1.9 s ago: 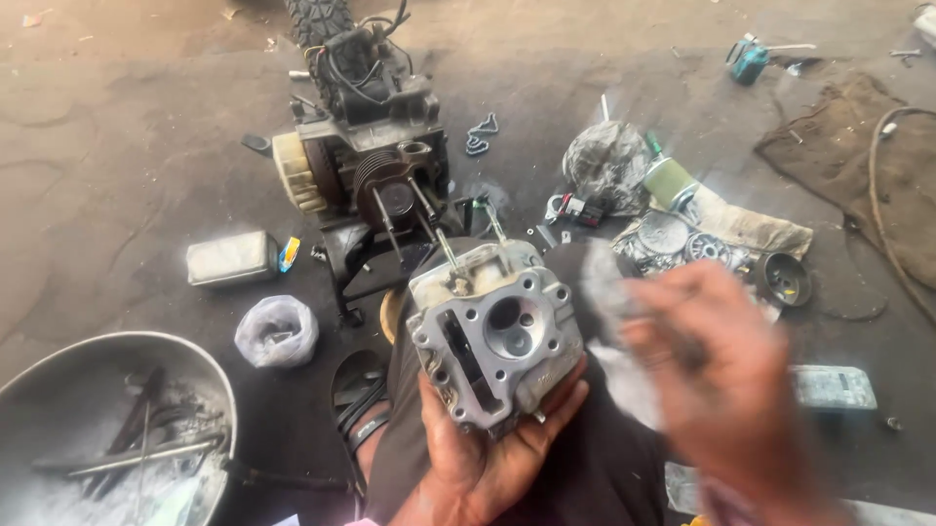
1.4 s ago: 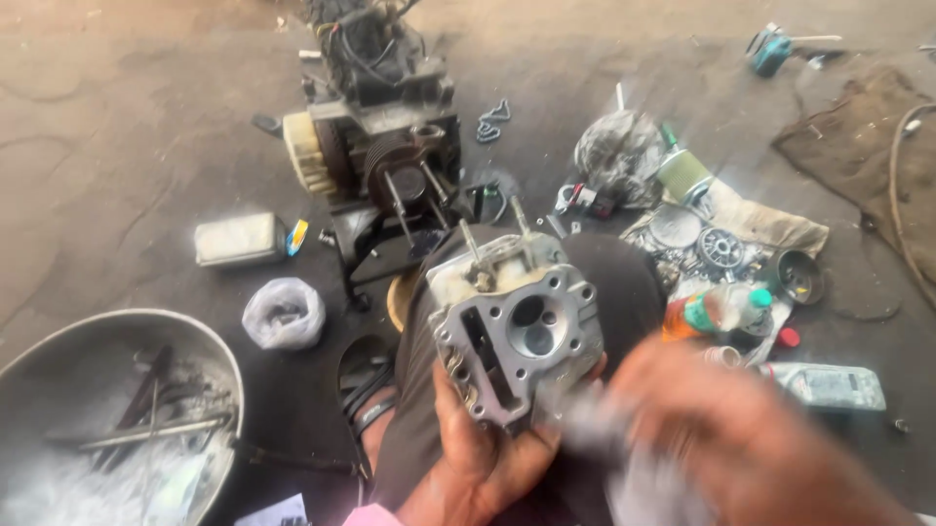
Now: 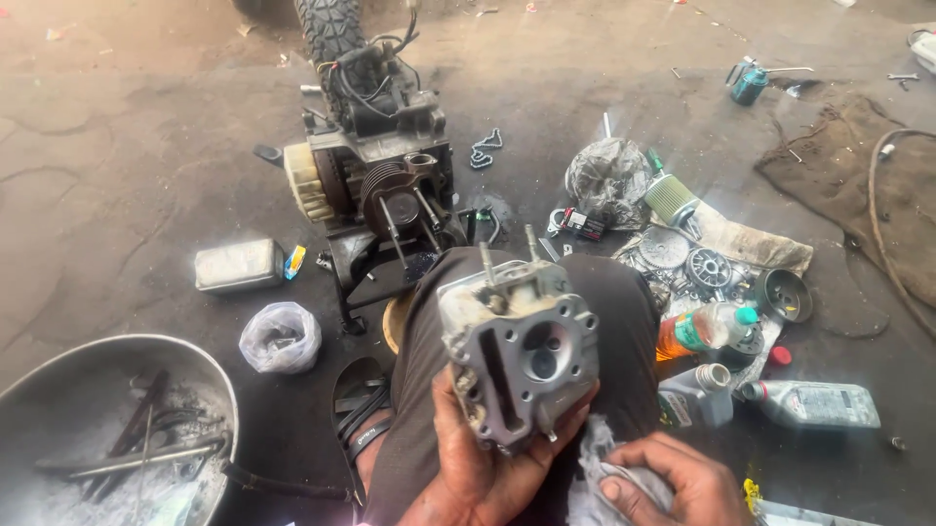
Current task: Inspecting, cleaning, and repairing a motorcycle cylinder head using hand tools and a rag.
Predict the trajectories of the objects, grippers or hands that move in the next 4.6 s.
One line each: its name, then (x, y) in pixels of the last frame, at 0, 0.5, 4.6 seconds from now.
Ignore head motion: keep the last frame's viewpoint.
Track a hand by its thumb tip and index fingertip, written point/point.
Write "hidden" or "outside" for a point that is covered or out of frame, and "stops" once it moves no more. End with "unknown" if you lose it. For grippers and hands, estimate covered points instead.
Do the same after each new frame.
aluminium cylinder head: (518, 351) (483, 319) (552, 330)
left hand: (449, 357)/(540, 339) (393, 325)/(520, 311) outside
right hand: (606, 481)/(615, 461) (575, 461)/(591, 454) (706, 405)/(691, 370)

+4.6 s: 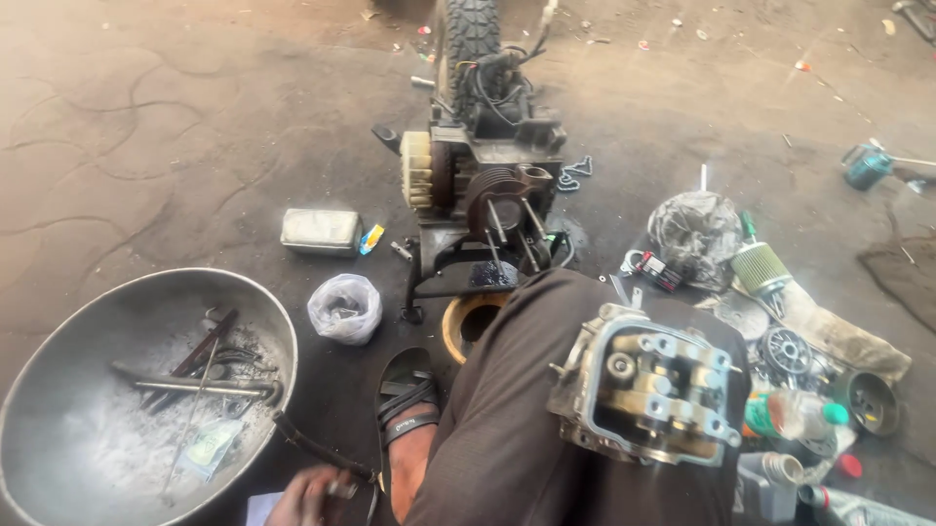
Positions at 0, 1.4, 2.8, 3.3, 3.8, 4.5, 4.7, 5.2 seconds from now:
aluminium cylinder head: (651, 389) (651, 389) (653, 364) (668, 363) stops
grey cloth rag: hidden (660, 507) outside stops
metal rocker arm: (339, 488) (595, 500) (540, 450) (616, 435) (640, 411) (652, 396) stops
left hand: (317, 503)/(331, 498) (586, 484)/(591, 402) (552, 470)/(572, 431) (649, 476)/(617, 405) (615, 444)/(605, 393) (621, 425)/(617, 397) (621, 435)/(631, 379) (626, 444)/(638, 393)
right hand: (802, 510)/(787, 463) (649, 507)/(663, 457) (716, 415)/(706, 319) (615, 497)/(633, 455) (637, 461)/(656, 454) (635, 435)/(659, 429) (638, 430)/(671, 426) (641, 440)/(666, 427)

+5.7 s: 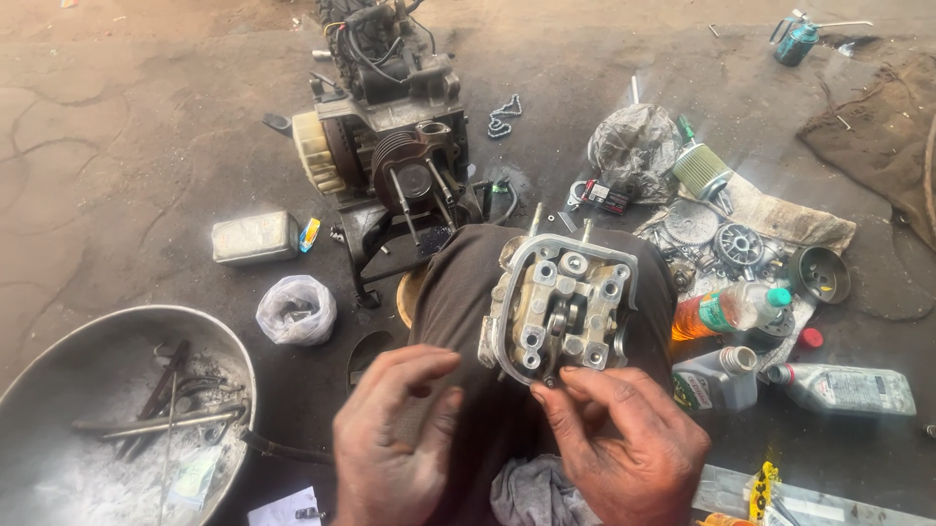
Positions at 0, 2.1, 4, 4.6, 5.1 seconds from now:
aluminium cylinder head: (562, 310) hidden (605, 296) (583, 299) (583, 302)
metal rocker arm: (554, 339) hidden hidden (573, 341) (575, 342)
steel rocker shaft pin: hidden hidden hidden (385, 474) (423, 447)
steel rocker shaft pin: hidden hidden hidden (379, 449) (408, 424)
left hand: (460, 391)/(454, 361) outside (304, 512)/(313, 501) (365, 429)/(397, 423) (393, 401)/(425, 377)

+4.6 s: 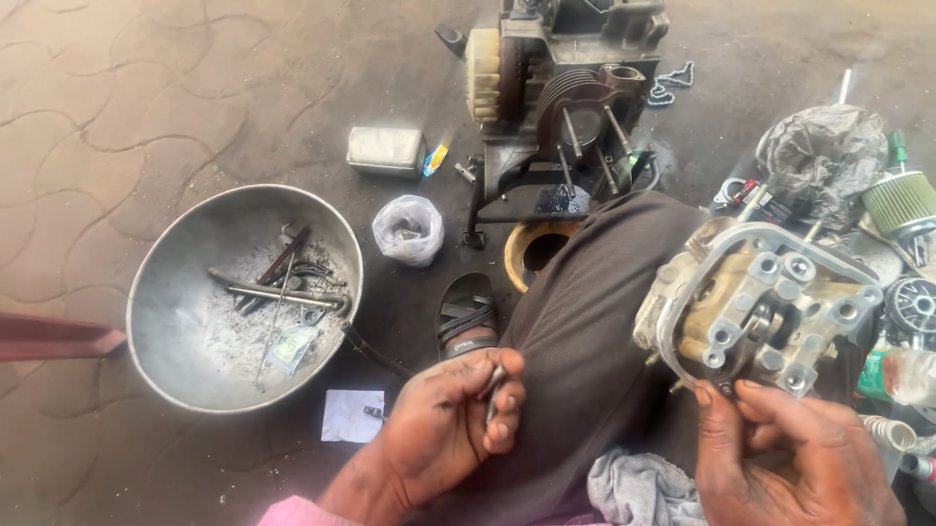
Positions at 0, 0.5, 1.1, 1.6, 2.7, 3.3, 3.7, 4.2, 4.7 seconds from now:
metal rocker arm: (743, 348) (751, 349) (753, 349) (750, 352) (768, 334) stops
steel rocker shaft pin: (491, 405) (540, 394) (556, 363) (560, 359) (616, 433) (630, 438) (636, 456) (644, 469) (677, 467)
steel rocker shaft pin: (491, 380) (531, 367) (543, 358) (547, 351) (605, 424) (612, 418) (612, 432) (615, 460) (632, 465)
left hand: (482, 358)/(516, 363) (523, 341)/(558, 330) (493, 305)/(581, 313) (549, 359)/(581, 310) (562, 364)/(646, 383) (600, 401)/(639, 376) (623, 427)/(638, 376) (622, 446)/(637, 381) (636, 436)/(645, 371)
right hand: (709, 394)/(750, 394) (714, 390)/(752, 386) (720, 391)/(757, 389) (713, 390)/(752, 392) (690, 439)/(717, 422) (622, 463)/(718, 400) (626, 473)/(733, 407) (631, 504)/(758, 420) (652, 510)/(803, 404)

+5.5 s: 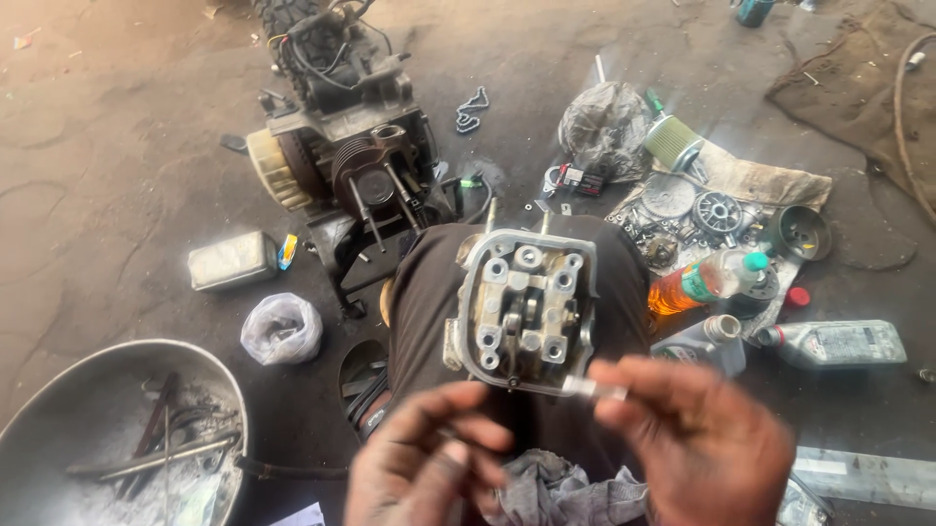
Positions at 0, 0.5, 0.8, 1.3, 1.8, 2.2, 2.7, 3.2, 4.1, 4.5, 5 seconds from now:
aluminium cylinder head: (522, 310) (536, 311) (536, 312) (530, 309) (523, 312) (521, 316) (521, 318) (523, 315) (533, 314) (547, 320) (539, 325)
metal rocker arm: (512, 342) (514, 348) (512, 351) (505, 350) (504, 353) (500, 356) (501, 358) (500, 356) (499, 341) (519, 351) (518, 354)
steel rocker shaft pin: (594, 389) (583, 362) (620, 361) (586, 361) (576, 357) (576, 362) (572, 363) hidden hidden hidden hidden
green-handled screwdriver: hidden hidden hidden hidden hidden hidden hidden hidden (643, 465) (706, 449) (783, 472)
left hand: (459, 449)/(465, 397) (511, 409)/(506, 306) (513, 414)/(504, 315) (509, 408)/(506, 310) (512, 411)/(510, 308) (510, 409)/(511, 305) (512, 411)/(514, 305) (506, 407)/(512, 311) (498, 404)/(466, 297) (535, 425)/(495, 302) (623, 510)/(594, 428)
right hand: (602, 413)/(616, 378) (598, 379)/(619, 327) (645, 363)/(655, 323) (601, 376)/(626, 330) (585, 373)/(596, 351) (587, 377)/(592, 351) (570, 369)/(577, 357) (566, 390)/(562, 373) (657, 487)/(662, 481) (695, 448)/(707, 435) outside

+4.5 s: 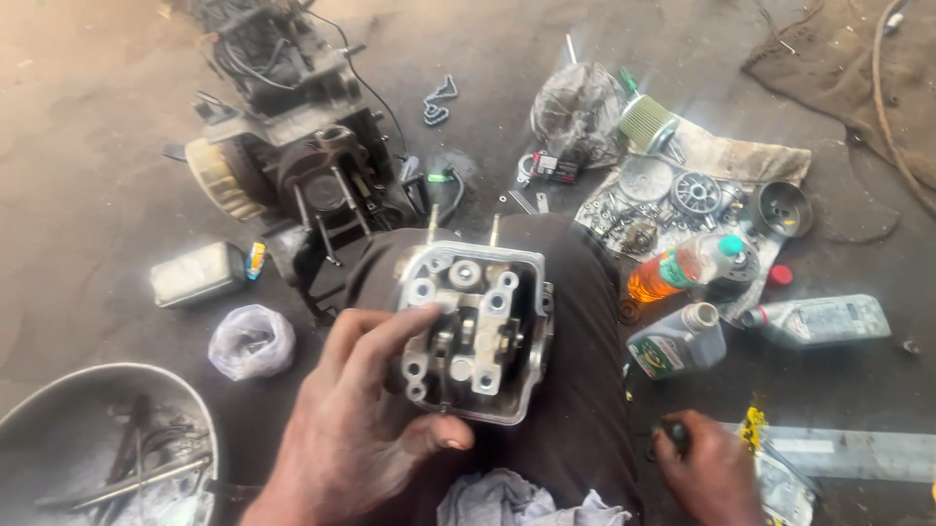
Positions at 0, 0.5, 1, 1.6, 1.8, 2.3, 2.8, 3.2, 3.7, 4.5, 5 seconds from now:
aluminium cylinder head: (471, 330) (453, 341) (453, 341) (466, 334) (471, 332) (475, 327) (465, 328) (469, 325) (469, 325) (444, 334) (425, 334)
steel rocker shaft pin: hidden hidden hidden hidden hidden hidden hidden hidden (544, 396) (524, 403) (481, 421)
green-handled screwdriver: (674, 434) (742, 459) (621, 493) (640, 422) (634, 420) (647, 407) (665, 390) (643, 406) (607, 431) (564, 410) (529, 431)
left hand: (472, 440)/(425, 310) outside/(527, 442) (516, 511)/(473, 492) (438, 423)/(413, 302) (441, 416)/(418, 298) (436, 404)/(413, 292) (424, 406)/(375, 291) (438, 481)/(460, 455) (429, 455)/(375, 311) (276, 335)/(390, 245) (222, 313)/(363, 241)
right hand: (664, 434)/(676, 419) outside/(906, 415) (661, 522)/(635, 468) (654, 465)/(632, 403) (653, 464)/(623, 400) (646, 445)/(625, 387) (667, 428)/(665, 389) outside/(512, 517) (546, 420)/(547, 369) (512, 425)/(537, 319) (470, 446)/(505, 325)

